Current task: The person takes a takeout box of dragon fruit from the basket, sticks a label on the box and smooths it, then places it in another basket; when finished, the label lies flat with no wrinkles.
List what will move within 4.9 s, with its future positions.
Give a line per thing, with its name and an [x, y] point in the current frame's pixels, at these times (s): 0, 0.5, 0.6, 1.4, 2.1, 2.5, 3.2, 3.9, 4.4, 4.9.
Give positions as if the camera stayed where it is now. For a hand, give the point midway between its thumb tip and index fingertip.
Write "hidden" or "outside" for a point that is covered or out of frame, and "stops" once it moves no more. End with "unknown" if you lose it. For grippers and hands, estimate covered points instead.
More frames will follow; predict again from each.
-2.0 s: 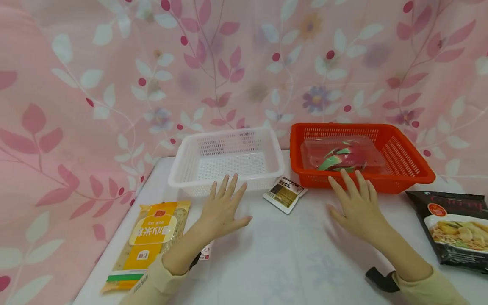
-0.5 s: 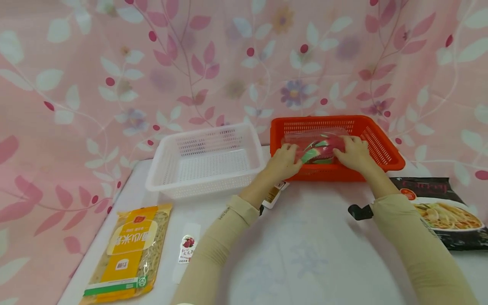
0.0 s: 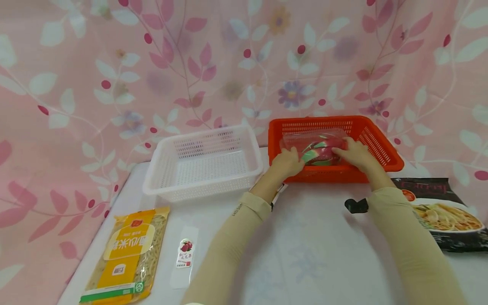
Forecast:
clear takeout box of dragon fruit: [316, 147] [317, 147] [318, 146] [321, 141] [314, 137] [295, 153] [273, 198] [263, 228] stops
left hand: [297, 156] [300, 153] [300, 153] [303, 144] [290, 134] [269, 161] [245, 219] [235, 248] [226, 254] [192, 242]
right hand: [337, 143] [337, 142] [336, 142] [345, 134] [346, 126] [332, 146] [311, 200] [296, 231] [296, 240] [299, 240]

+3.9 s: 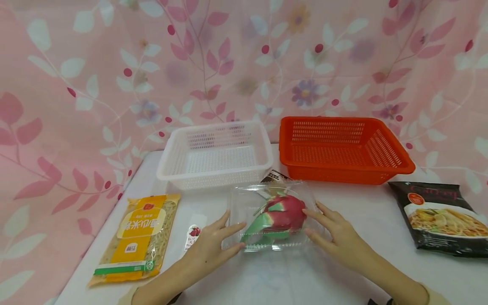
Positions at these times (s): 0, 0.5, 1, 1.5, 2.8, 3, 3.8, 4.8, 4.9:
dragon fruit label sticker: [194, 236] [194, 236] [194, 236] [196, 238] [200, 253] [204, 251] [239, 233] [265, 231] [266, 231]
white label backing strip: [194, 234] [194, 234] [194, 234] [195, 248] [199, 259] [207, 256] [238, 234] [261, 218] [257, 219]
left hand: [244, 235] [236, 240] [203, 228] [200, 238] [205, 243] [208, 239] [248, 222] [264, 232] [260, 232]
right hand: [304, 224] [304, 232] [306, 232] [307, 231] [305, 230] [303, 229] [272, 236] stops

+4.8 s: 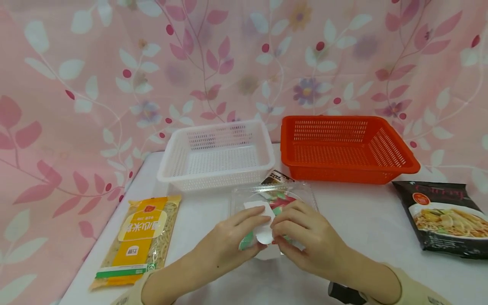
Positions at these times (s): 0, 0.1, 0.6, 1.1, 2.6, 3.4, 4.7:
dragon fruit label sticker: [266, 236] [267, 235] [269, 249] [274, 233] [279, 214] [274, 206] [276, 209]
white label backing strip: [261, 223] [257, 223] [241, 228] [217, 236] [199, 238] stops
left hand: [265, 236] [261, 235] [241, 234] [207, 229] [225, 234] [270, 218] [265, 220]
right hand: [274, 239] [273, 237] [273, 244] [277, 232] [280, 215] [275, 201] [273, 200]

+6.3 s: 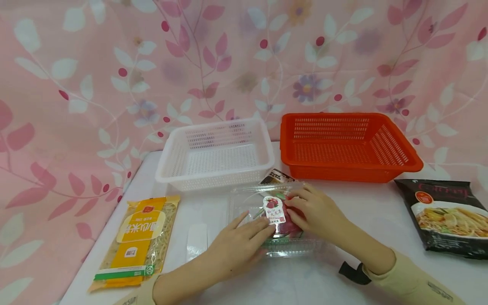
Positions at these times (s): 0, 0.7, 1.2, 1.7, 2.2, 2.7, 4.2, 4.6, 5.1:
clear takeout box of dragon fruit: [275, 220] [275, 220] [275, 220] [272, 219] [269, 221] [258, 209] [218, 146] [222, 152] [222, 156]
dragon fruit label sticker: [274, 210] [274, 210] [274, 210] [273, 210] [271, 211] [260, 198] [219, 135] [224, 143] [224, 148]
left hand: [269, 241] [253, 226] [258, 227] [261, 228] [259, 228] [248, 222] [207, 151] [211, 156] [213, 159]
right hand: [285, 208] [291, 220] [288, 223] [287, 220] [284, 221] [277, 209] [232, 137] [235, 145] [234, 152]

